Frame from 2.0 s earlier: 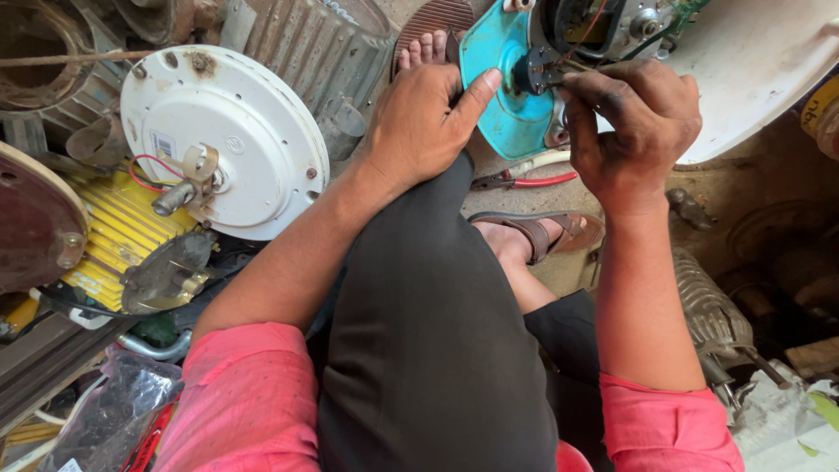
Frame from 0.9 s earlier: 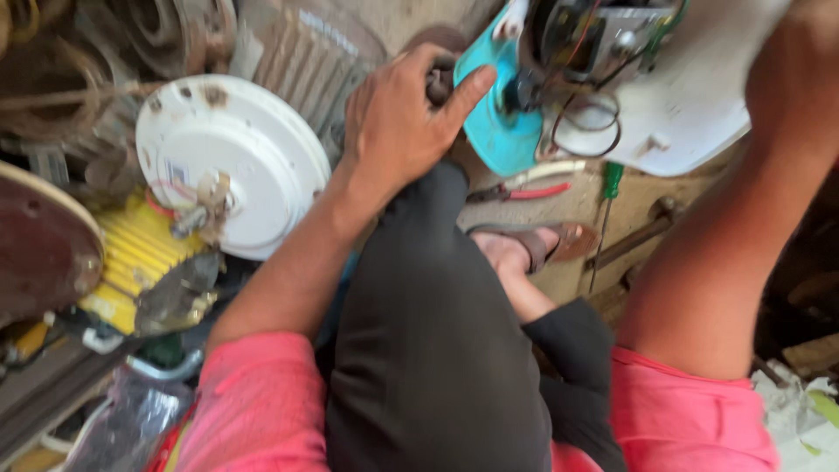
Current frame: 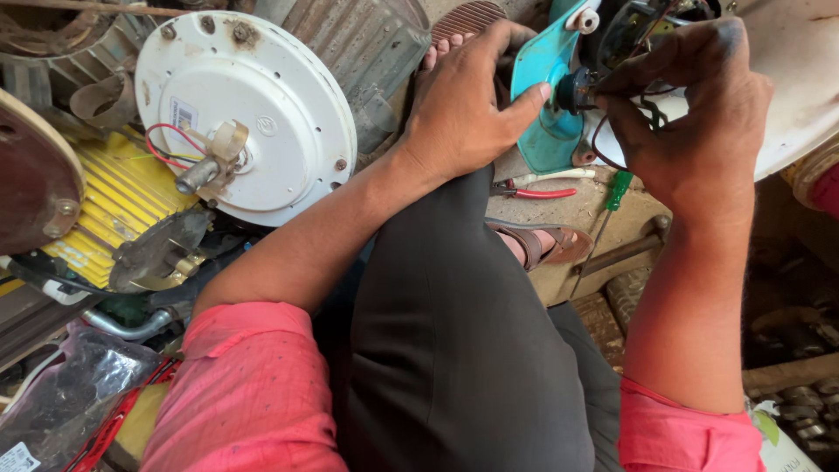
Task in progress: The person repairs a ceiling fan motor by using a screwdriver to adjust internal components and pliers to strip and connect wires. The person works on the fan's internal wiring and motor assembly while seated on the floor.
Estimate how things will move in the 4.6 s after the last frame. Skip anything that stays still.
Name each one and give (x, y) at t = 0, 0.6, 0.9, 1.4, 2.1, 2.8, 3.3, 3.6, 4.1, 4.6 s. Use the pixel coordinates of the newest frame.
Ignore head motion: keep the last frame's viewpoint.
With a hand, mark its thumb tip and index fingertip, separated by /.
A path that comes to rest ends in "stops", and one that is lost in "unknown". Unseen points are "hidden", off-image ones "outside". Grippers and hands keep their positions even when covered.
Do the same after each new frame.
white motor housing with teal switch panel: (662, 52) (650, 49) (640, 47) (669, 41) (678, 39) (651, 32) (649, 30) (649, 31) (646, 30) (639, 29)
left hand: (540, 89)/(527, 42) (541, 70)/(525, 74) (537, 73)/(524, 72) (559, 78)/(533, 50) (556, 76)/(536, 43) (549, 71)/(533, 69) (549, 70)/(531, 72) (551, 70)/(531, 74) stops
right hand: (606, 97)/(666, 71) (598, 100)/(654, 72) (606, 94)/(650, 61) (667, 61)/(697, 29) (641, 113)/(647, 92) (662, 89)/(662, 76) (644, 85)/(660, 70) (636, 84)/(646, 66) (629, 76)/(632, 66) (612, 77)/(629, 57)

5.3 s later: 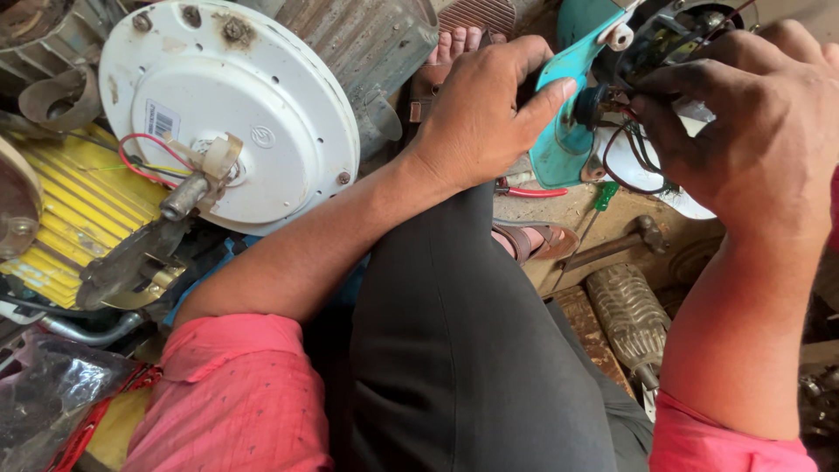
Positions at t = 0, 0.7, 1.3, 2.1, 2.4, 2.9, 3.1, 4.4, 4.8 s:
white motor housing with teal switch panel: (675, 55) (674, 57) (742, 87) (767, 131) (720, 101) (669, 89) (672, 101) outside outside
left hand: (571, 83)/(546, 85) (567, 84)/(544, 83) (619, 94)/(607, 30) outside unknown
right hand: (677, 122)/(671, 100) (637, 115)/(640, 96) (805, 89)/(819, 73) (723, 56)/(749, 32) (742, 55)/(770, 29) (764, 134)/(755, 125) (753, 169)/(752, 154) outside outside

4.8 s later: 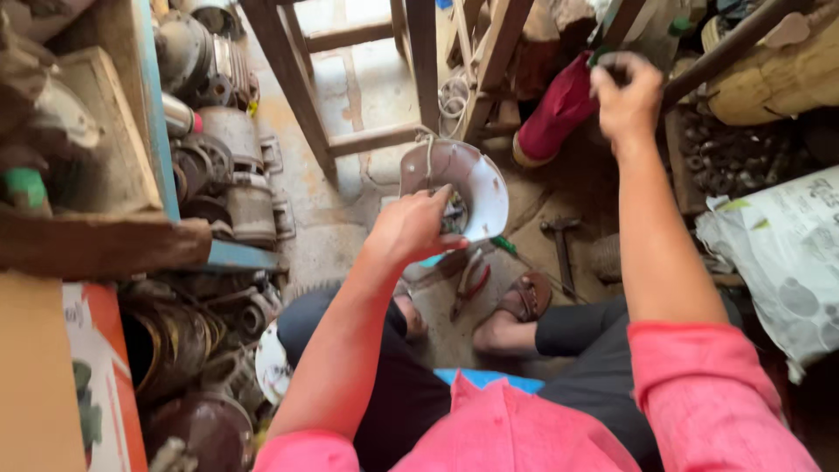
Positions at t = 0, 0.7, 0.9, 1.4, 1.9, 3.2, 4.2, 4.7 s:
white motor housing with teal switch panel: (455, 199) (418, 203) (412, 211) (442, 211) (452, 207) (476, 212) stops
small thin dark screwdriver: hidden hidden hidden hidden hidden hidden (417, 170) (477, 216)
left hand: (464, 246)/(446, 193) (441, 231)/(418, 181) (447, 220)/(422, 171) (448, 224)/(427, 162) (431, 244)/(425, 186) (426, 177)/(424, 182) (419, 178)/(419, 171) (469, 217)/(472, 217)
right hand: (592, 76)/(595, 70) (439, 237)/(444, 237) (416, 253)/(423, 239) (474, 254)/(476, 248) (498, 173)/(497, 169) (556, 252)/(565, 240) (585, 257)/(589, 258) (481, 224)/(492, 211)

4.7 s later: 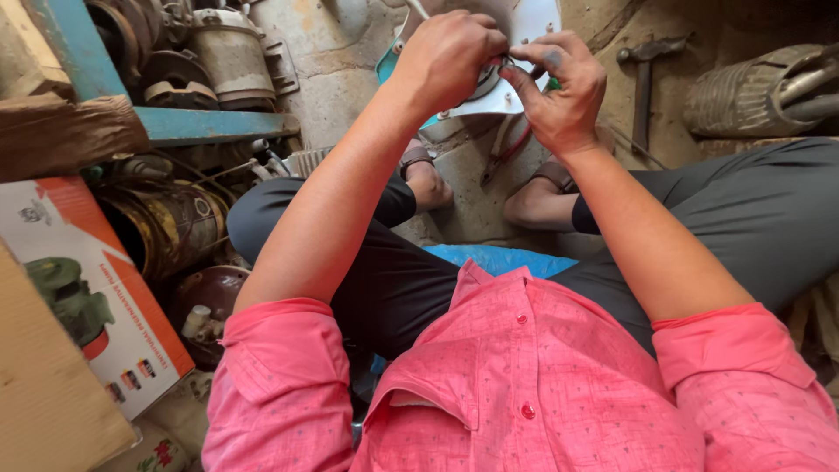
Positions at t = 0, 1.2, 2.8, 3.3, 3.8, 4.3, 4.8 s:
small thin dark screwdriver: (501, 56) (535, 38) hidden hidden (527, 44) (512, 33) (529, 46)
left hand: (488, 59)/(493, 58) (532, 51)/(527, 42) unknown
right hand: (500, 72)/(517, 50) (603, 15)/(602, 30) (625, 34)/(621, 24) (611, 42)/(616, 30) (571, 53)/(571, 42) (539, 49)/(545, 28) (543, 61)/(545, 41)

